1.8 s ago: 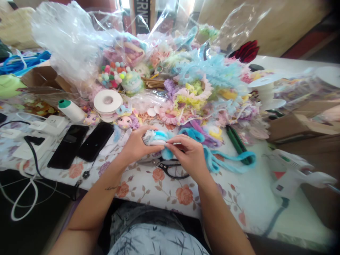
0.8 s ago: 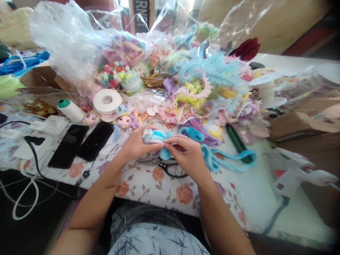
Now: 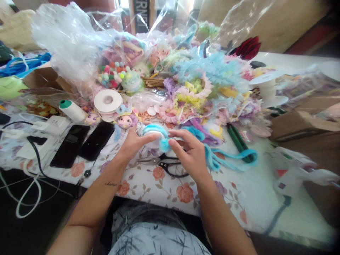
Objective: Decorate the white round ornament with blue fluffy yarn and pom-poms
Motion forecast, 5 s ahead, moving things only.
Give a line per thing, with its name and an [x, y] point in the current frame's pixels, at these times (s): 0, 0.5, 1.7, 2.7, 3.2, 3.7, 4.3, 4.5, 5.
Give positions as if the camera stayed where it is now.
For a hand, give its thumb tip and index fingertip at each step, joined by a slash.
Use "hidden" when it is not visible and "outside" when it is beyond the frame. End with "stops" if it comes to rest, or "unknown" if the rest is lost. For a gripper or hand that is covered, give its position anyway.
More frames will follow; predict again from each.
white round ornament with blue fluffy trim: [154, 132] [155, 133] [158, 138] [159, 140] [162, 139] [157, 144] [159, 140] [160, 136] [155, 134]
left hand: [159, 134]/[154, 126] [160, 134]/[154, 127] [156, 127]/[157, 132] [159, 130]/[159, 131] [149, 122]/[159, 129] [149, 121]/[151, 123] [165, 148]/[168, 137] [168, 145]/[165, 132] [162, 142]/[152, 121]
right hand: [170, 140]/[168, 134] [161, 145]/[161, 136] [161, 142]/[169, 127] [163, 143]/[171, 127] [168, 138]/[174, 126] [164, 142]/[166, 131] [164, 144]/[170, 126] [168, 142]/[176, 123] [181, 135]/[187, 123]

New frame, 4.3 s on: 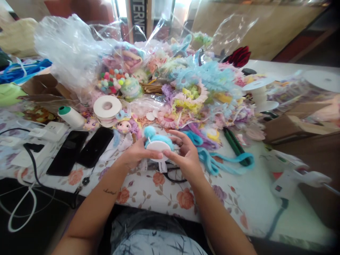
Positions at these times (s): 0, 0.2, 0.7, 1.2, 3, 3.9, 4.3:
white round ornament with blue fluffy trim: [158, 146] [159, 142] [155, 140] hidden [153, 141] stops
white hot glue gun: [294, 174] [294, 174] [294, 174] [294, 174] [298, 166] [182, 160] [181, 160]
left hand: [165, 154]/[167, 142] [167, 151]/[165, 137] [161, 148]/[152, 128] unknown
right hand: [164, 150]/[170, 132] [167, 148]/[174, 129] [180, 141]/[186, 129] [180, 145]/[182, 146] [252, 167]/[252, 167] [171, 169]/[169, 174] [172, 168]/[170, 173]

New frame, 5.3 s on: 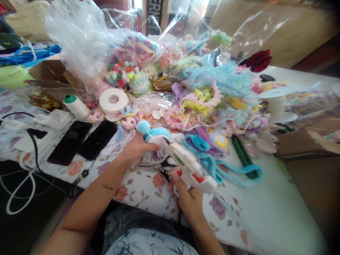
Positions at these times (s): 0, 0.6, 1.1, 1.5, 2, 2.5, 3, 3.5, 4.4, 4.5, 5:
white round ornament with blue fluffy trim: [158, 139] [158, 139] [158, 138] [157, 137] [156, 137] [156, 136] [153, 131] [150, 132] [145, 129] [145, 128] [152, 137]
white hot glue gun: [188, 166] [188, 166] [187, 166] [187, 166] [186, 166] [185, 166] [181, 166] [312, 197] stops
blue pom-pom on a pearl stem: hidden hidden hidden hidden hidden hidden [173, 141] [173, 141] [173, 141] [173, 141] [198, 131]
left hand: [164, 146]/[161, 134] [165, 147]/[162, 133] [164, 146]/[160, 132] [164, 145]/[159, 133] [163, 144]/[160, 131] [163, 144]/[160, 130] [159, 138]/[153, 126] [157, 138]/[152, 128] [153, 131]/[148, 124] [151, 129]/[147, 122] [157, 139]/[155, 131]
right hand: [175, 172]/[171, 177] [174, 172]/[171, 177] [174, 173]/[171, 178] [173, 172]/[170, 177] [173, 173]/[170, 178] [172, 172]/[169, 173] [172, 173]/[170, 177] [290, 191]/[287, 197] [183, 143]/[176, 146] [179, 141]/[174, 144] [201, 137]/[201, 142]

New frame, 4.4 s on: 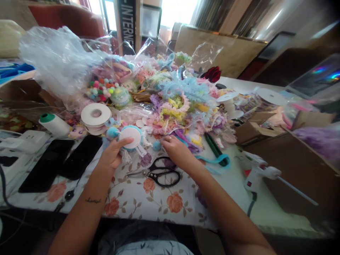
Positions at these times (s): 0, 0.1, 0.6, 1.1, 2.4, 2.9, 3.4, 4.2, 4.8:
white round ornament with blue fluffy trim: [130, 137] [129, 137] [138, 145] [150, 161] stops
blue pom-pom on a pearl stem: [157, 145] [157, 145] [175, 134] [165, 138] [160, 142] stops
left hand: [137, 138]/[132, 133] [135, 137]/[131, 131] [142, 145]/[139, 139] [153, 163]/[153, 146] [159, 162]/[157, 149] [158, 157]/[156, 150] [158, 158]/[156, 150] [157, 159]/[154, 153] [157, 157]/[154, 148]
right hand: [166, 146]/[160, 149] [163, 144]/[159, 148] [177, 138]/[179, 142] [164, 146]/[167, 150] [158, 150]/[161, 153] [158, 150]/[160, 153] [157, 150]/[159, 154] stops

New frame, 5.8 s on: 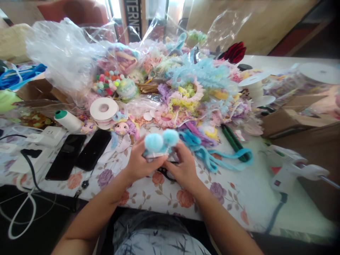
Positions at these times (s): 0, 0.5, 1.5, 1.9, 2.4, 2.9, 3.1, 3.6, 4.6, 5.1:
white round ornament with blue fluffy trim: [158, 151] [158, 151] [161, 149] [158, 143] [156, 143] [154, 143] [154, 145] [154, 147] [156, 150] [155, 147]
blue pom-pom on a pearl stem: [171, 137] [171, 169] [172, 169] [167, 166] [161, 162] [163, 163] [163, 164] [164, 165] stops
left hand: [166, 154]/[161, 141] [167, 161]/[163, 142] [170, 158]/[173, 140] [165, 148]/[167, 133] [162, 149]/[164, 135] [161, 150]/[163, 138] [162, 151]/[163, 137] [163, 153]/[163, 139] [163, 155]/[166, 142] [163, 154]/[163, 139]
right hand: [160, 157]/[164, 142] [165, 154]/[173, 136] [167, 154]/[166, 137] [165, 154]/[168, 151] [162, 155]/[162, 157] [163, 155]/[165, 159] [162, 157]/[165, 160] [161, 158]/[163, 160] [162, 155]/[166, 161] [166, 150]/[166, 160]

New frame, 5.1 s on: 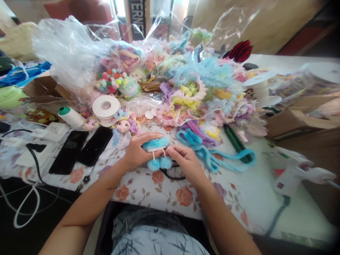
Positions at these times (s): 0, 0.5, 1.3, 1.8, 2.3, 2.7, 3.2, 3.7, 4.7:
white round ornament with blue fluffy trim: [156, 145] [155, 144] [159, 153] [160, 155] [160, 155] [160, 155] [160, 154] [154, 144] [153, 145]
blue pom-pom on a pearl stem: [166, 163] [166, 163] [170, 140] [169, 141] [169, 140] [169, 140] [169, 138] stops
left hand: [164, 152]/[164, 137] [163, 149]/[162, 136] [167, 155]/[165, 147] [168, 159]/[166, 150] [168, 160]/[166, 148] [168, 160]/[167, 147] [168, 160]/[166, 145] [165, 150]/[160, 135] [162, 146]/[158, 134]
right hand: [166, 148]/[166, 157] [167, 157]/[162, 159] [168, 149]/[167, 148] [165, 151]/[172, 149] [164, 150]/[171, 150] [164, 150]/[171, 150] [170, 145]/[171, 151] [164, 152]/[162, 151] [169, 148]/[171, 152]

